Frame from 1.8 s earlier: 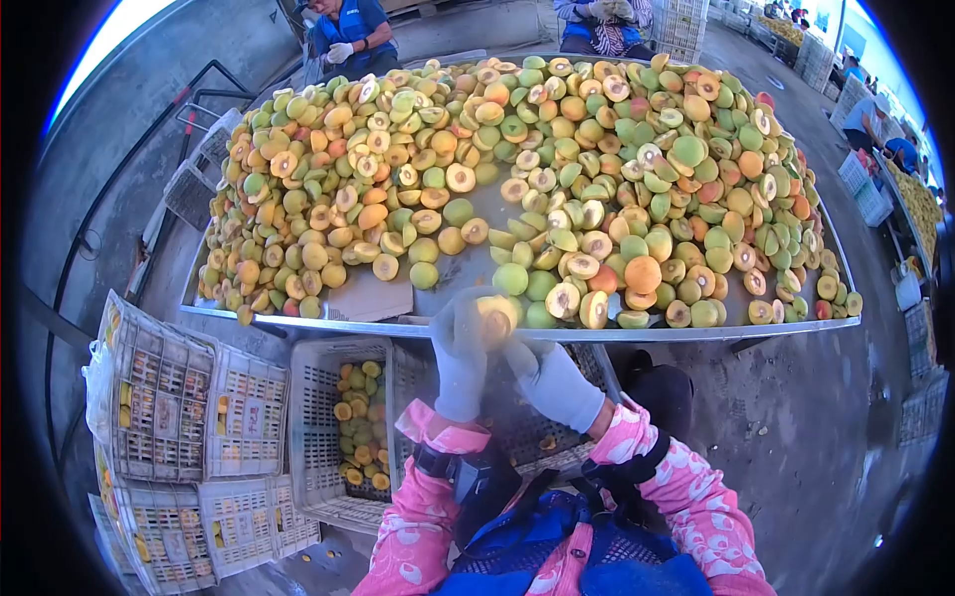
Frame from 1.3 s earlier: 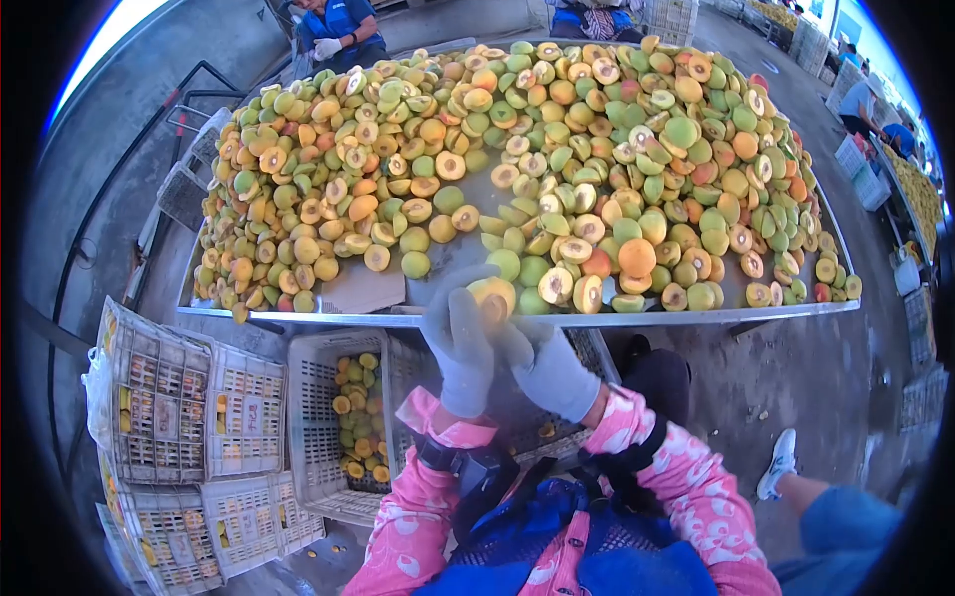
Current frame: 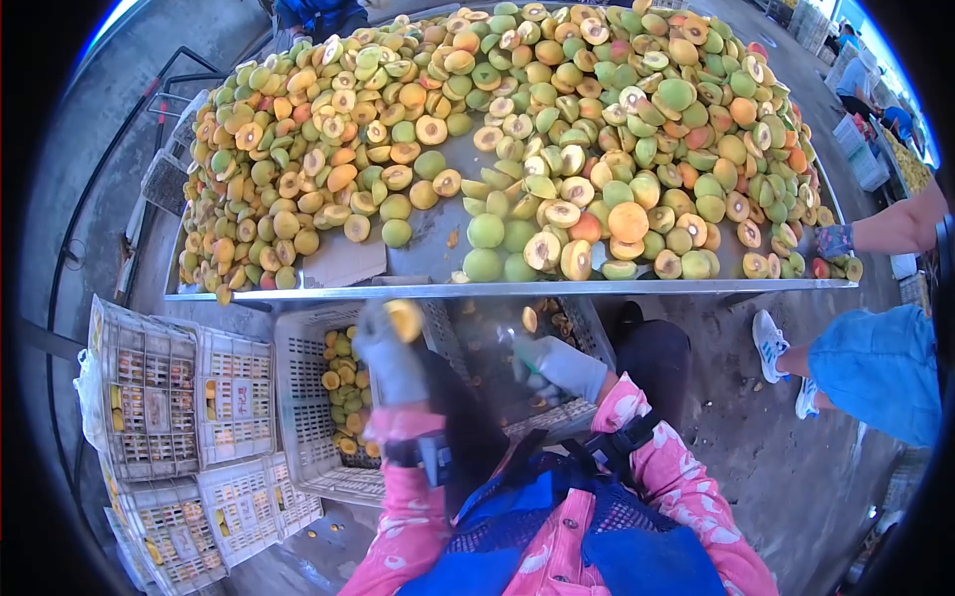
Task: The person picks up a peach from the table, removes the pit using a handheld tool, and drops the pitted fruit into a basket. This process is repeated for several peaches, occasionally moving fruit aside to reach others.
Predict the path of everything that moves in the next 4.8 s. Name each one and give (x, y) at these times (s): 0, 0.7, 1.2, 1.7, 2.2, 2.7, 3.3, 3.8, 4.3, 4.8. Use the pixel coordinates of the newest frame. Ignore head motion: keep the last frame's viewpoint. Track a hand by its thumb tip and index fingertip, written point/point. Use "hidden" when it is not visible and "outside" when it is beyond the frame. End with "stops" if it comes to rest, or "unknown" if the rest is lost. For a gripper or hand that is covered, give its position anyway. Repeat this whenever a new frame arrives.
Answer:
green-handled pitting tool: (521, 352) (530, 279) (529, 276) (527, 272) (524, 243) (530, 284) hidden hidden (502, 283) (517, 287)
yellow-green peach half: hidden (487, 229) (496, 264) (503, 253) hidden hidden (477, 235) (483, 227) (494, 231) (509, 225)
left hand: (393, 304)/(388, 298) (490, 223)/(488, 214) (497, 252)/(493, 234) (473, 253)/(500, 243) (488, 250)/(502, 247) (493, 253)/(497, 248) (480, 217)/(468, 207) (472, 199)/(487, 205) (481, 192)/(504, 215) (493, 197)/(511, 201)
right hand: (523, 334)/(530, 379) (527, 288)/(529, 308) (520, 295)/(514, 325) (505, 280)/(514, 255) (513, 261)/(517, 244) (521, 289)/(529, 278) (494, 287)/(500, 279) (486, 261)/(484, 280) (495, 250)/(490, 305) (514, 246)/(512, 310)

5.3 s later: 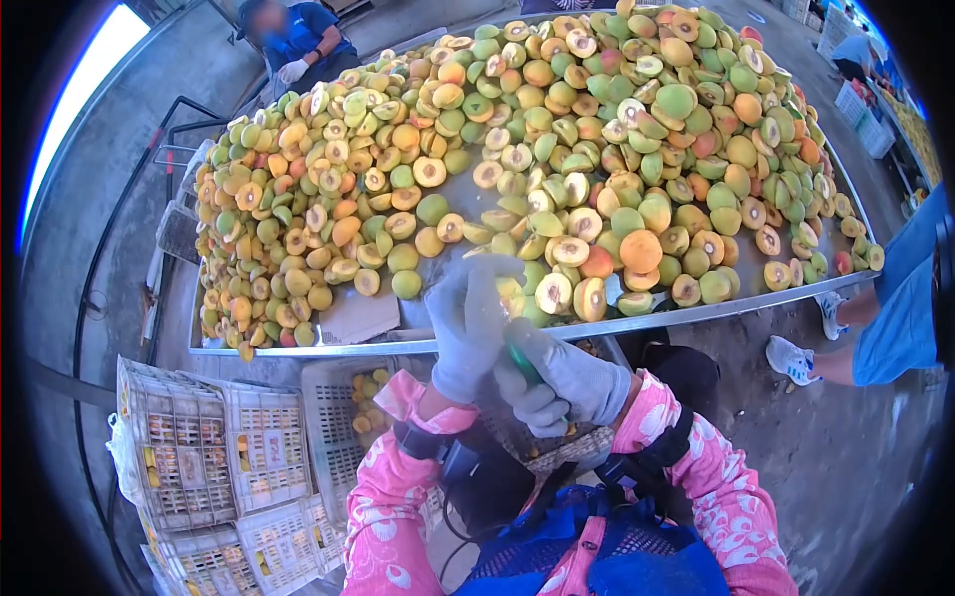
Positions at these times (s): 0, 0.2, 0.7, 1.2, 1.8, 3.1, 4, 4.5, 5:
green-handled pitting tool: (521, 358) (520, 360) (521, 347) (529, 403) (556, 384) hidden hidden hidden hidden
yellow-green peach half: (509, 297) (510, 301) (511, 294) (419, 369) hidden hidden hidden hidden hidden
green-skinned yellow peach half: (406, 283) (406, 283) (406, 283) (406, 283) (405, 283) (485, 337) (488, 321) (494, 325) (497, 319)
left hand: (490, 264)/(510, 269) (500, 276)/(514, 275) (485, 255)/(520, 264) (391, 355)/(406, 346) (412, 286)/(388, 273) (456, 325)/(481, 302) (477, 300)/(492, 290) (486, 305)/(489, 295) (472, 287)/(499, 295)
right hand: (515, 319)/(516, 389) (517, 320)/(516, 383) (521, 307)/(523, 377) (520, 386)/(532, 420) (552, 391)/(552, 411) (501, 372)/(502, 378) (531, 334)/(530, 359) (510, 354)/(504, 364) (505, 345)/(491, 356)

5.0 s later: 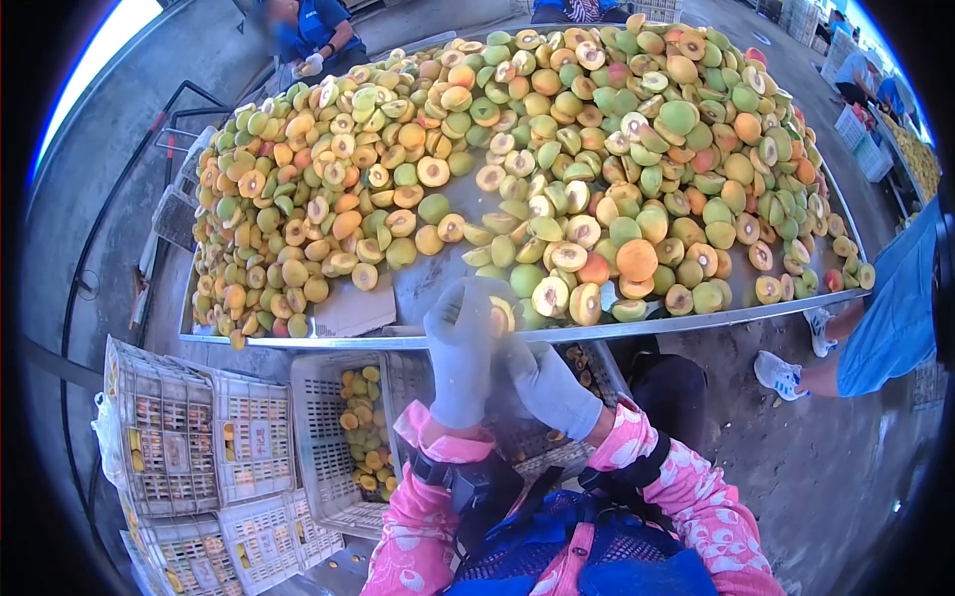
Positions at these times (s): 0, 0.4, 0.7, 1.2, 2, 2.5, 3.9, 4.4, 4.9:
green-handled pitting tool: hidden (524, 370) (528, 371) (535, 373) (549, 369) (538, 376) (536, 406) (666, 240) (690, 249)
green-skinned yellow peach half: (500, 314) (521, 309) (518, 317) (531, 316) (548, 313) (546, 324) hidden hidden hidden
left hand: (479, 281)/(503, 291) (515, 287)/(529, 287) (496, 293)/(516, 288) (510, 284)/(528, 293) (522, 275)/(543, 291) (524, 284)/(555, 304) (443, 287)/(427, 257) (444, 246)/(429, 222) (462, 213)/(449, 191)
right hand: (504, 342)/(490, 352) (536, 336)/(506, 348) (533, 333)/(512, 381) (540, 328)/(529, 399) (558, 325)/(545, 397) (551, 341)/(538, 413) (528, 417)/(532, 424) (659, 246)/(665, 240) (683, 251)/(691, 241)

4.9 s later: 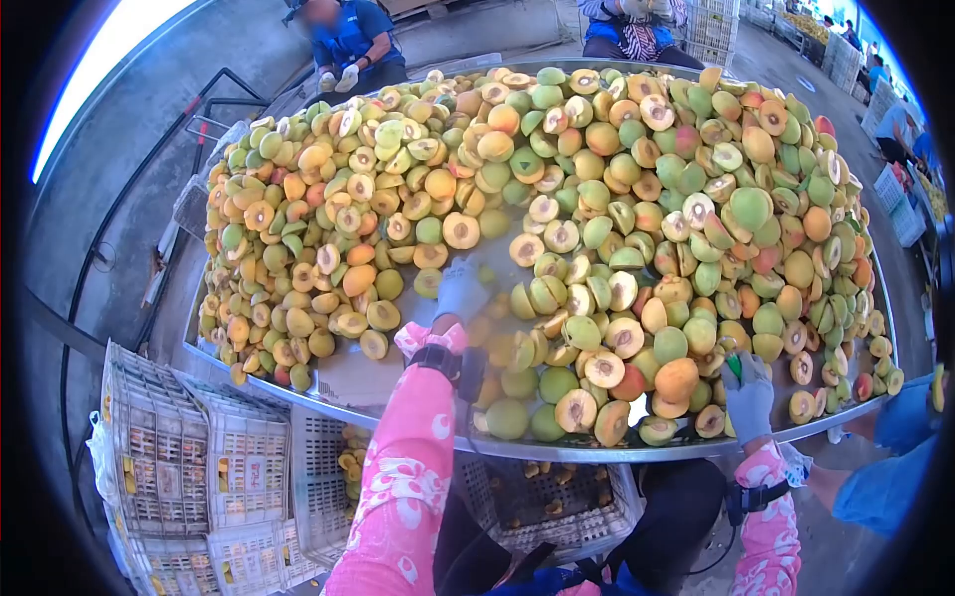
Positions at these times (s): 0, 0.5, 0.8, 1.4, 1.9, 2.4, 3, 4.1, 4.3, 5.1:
green-handled pitting tool: (734, 365) (613, 367) (575, 433) (645, 379) (704, 336) (520, 493) hidden (529, 516) (543, 481) hidden
large pale peach half: hidden (471, 349) (492, 402) (605, 389) (662, 340) stops
orange peach half: hidden hidden (448, 356) (448, 356) (456, 354) (486, 486) (483, 517) (357, 480) hidden hidden
golden peach half: hidden hidden (432, 400) (432, 400) (432, 400) (432, 400) (432, 400) (432, 400) (432, 400) (527, 498)
left hand: (489, 286)/(478, 256) (417, 333)/(480, 327) (492, 416)/(482, 374) (487, 356)/(476, 333) (455, 343)/(444, 333) (503, 468)/(503, 451) (499, 491)/(494, 458) (366, 461)/(362, 453) (387, 425)/(362, 410) (511, 472)/(531, 463)
right hand: (726, 368)/(737, 355) (601, 379)/(614, 351) (544, 453)/(561, 421) (615, 395)/(628, 375) (680, 342)/(703, 317) (512, 507)/(514, 492) (507, 512)/(511, 501) (524, 506)/(527, 525) (537, 481)/(551, 482) (533, 531)/(531, 515)

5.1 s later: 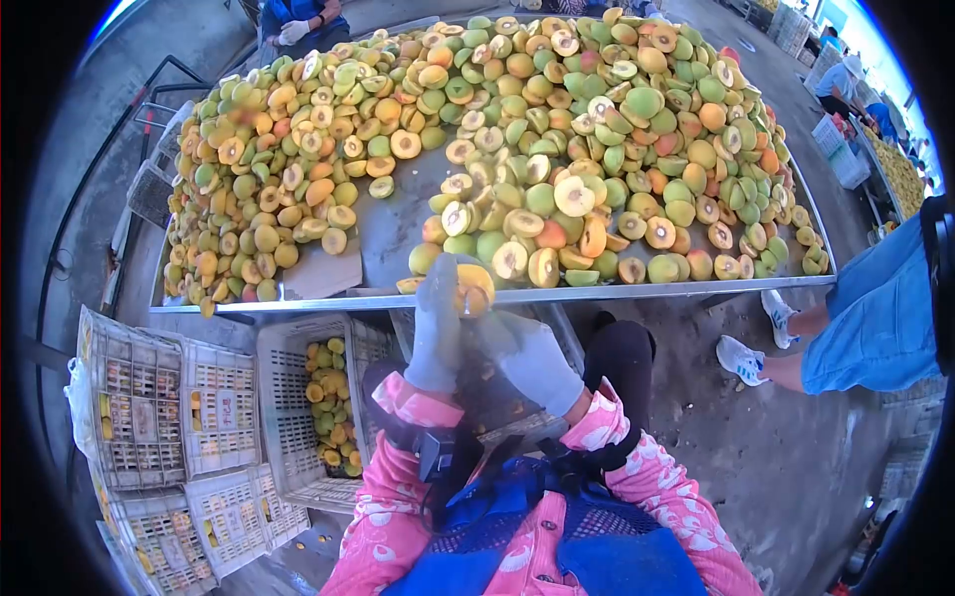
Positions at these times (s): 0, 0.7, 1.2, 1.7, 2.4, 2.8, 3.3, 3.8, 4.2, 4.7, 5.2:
green-handled pitting tool: hidden hidden hidden (494, 359) (575, 183) (738, 191) (810, 251) (702, 289) (550, 339) (514, 299) (466, 273)
large pale peach half: (575, 195) (575, 195) (575, 195) (575, 195) (577, 198) (730, 184) (803, 245) (831, 236) hidden hidden hidden
golden peach half: (472, 291) (482, 297) (488, 291) (394, 335) hidden hidden hidden hidden hidden hidden hidden
small green peach half: (382, 188) (382, 188) (382, 188) (382, 188) (382, 188) (382, 188) (382, 188) (382, 188) (382, 188) (407, 216) (447, 261)
left hand: (455, 264)/(472, 264) (464, 275)/(476, 271) (474, 266)/(493, 267) (377, 320)/(388, 315) (392, 294)/(404, 296) (449, 282)/(447, 286) (472, 285)/(467, 281) (490, 284)/(491, 289) (443, 249)/(440, 235) (435, 190)/(413, 185) (440, 252)/(436, 235)
right hand: (483, 326)/(480, 323) (479, 329)/(471, 348) (498, 312)/(481, 336) (487, 364)/(506, 365) (573, 200)/(585, 184) (709, 200)/(712, 189) (803, 249)/(810, 254) (695, 288)/(699, 270) (534, 351)/(539, 326) (513, 308)/(511, 293) (464, 304)/(467, 292)

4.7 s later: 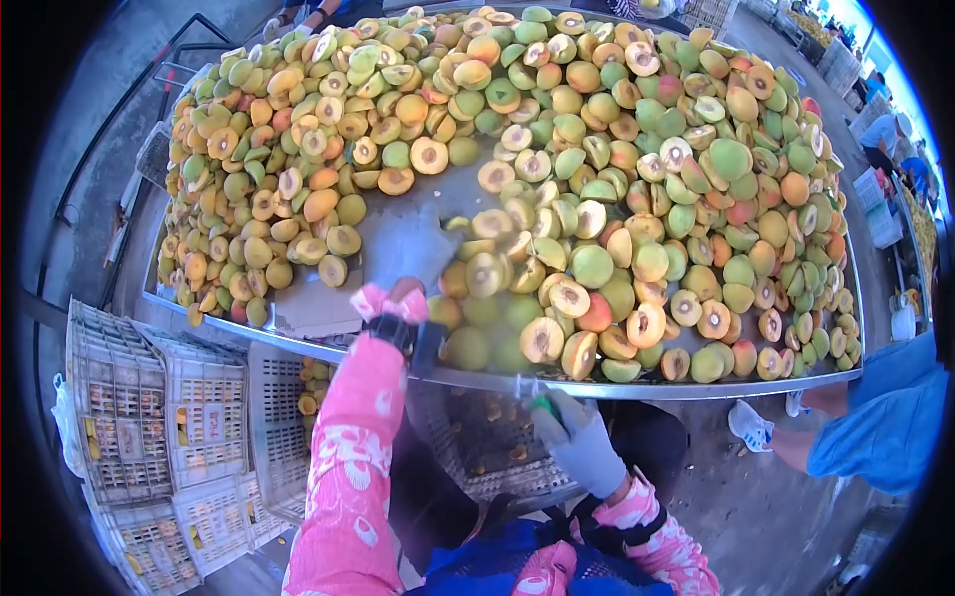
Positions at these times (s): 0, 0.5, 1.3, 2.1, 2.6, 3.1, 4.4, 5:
green-handled pitting tool: (542, 404) (490, 392) (500, 469) (518, 433) (529, 413) hidden (501, 486) (528, 431)
small green peach half: (419, 273) (463, 367) (494, 421) hidden hidden hidden hidden hidden
round green peach half: hidden (468, 269) (468, 269) (468, 269) (467, 253) (461, 377) (495, 405) hidden
left hand: (460, 230)/(433, 217) (458, 348)/(456, 317) (480, 380)/(503, 373) (317, 408)/(312, 399) (477, 269)/(481, 248) (443, 374)/(462, 336) (492, 397)/(511, 390) (465, 288)/(476, 257)
right hand: (539, 414)/(538, 395) (484, 429)/(488, 414) (503, 429)/(491, 482) (511, 438)/(526, 430) (523, 423)/(529, 409) (484, 417)/(477, 408) (515, 457)/(506, 513) (517, 440)/(529, 428)

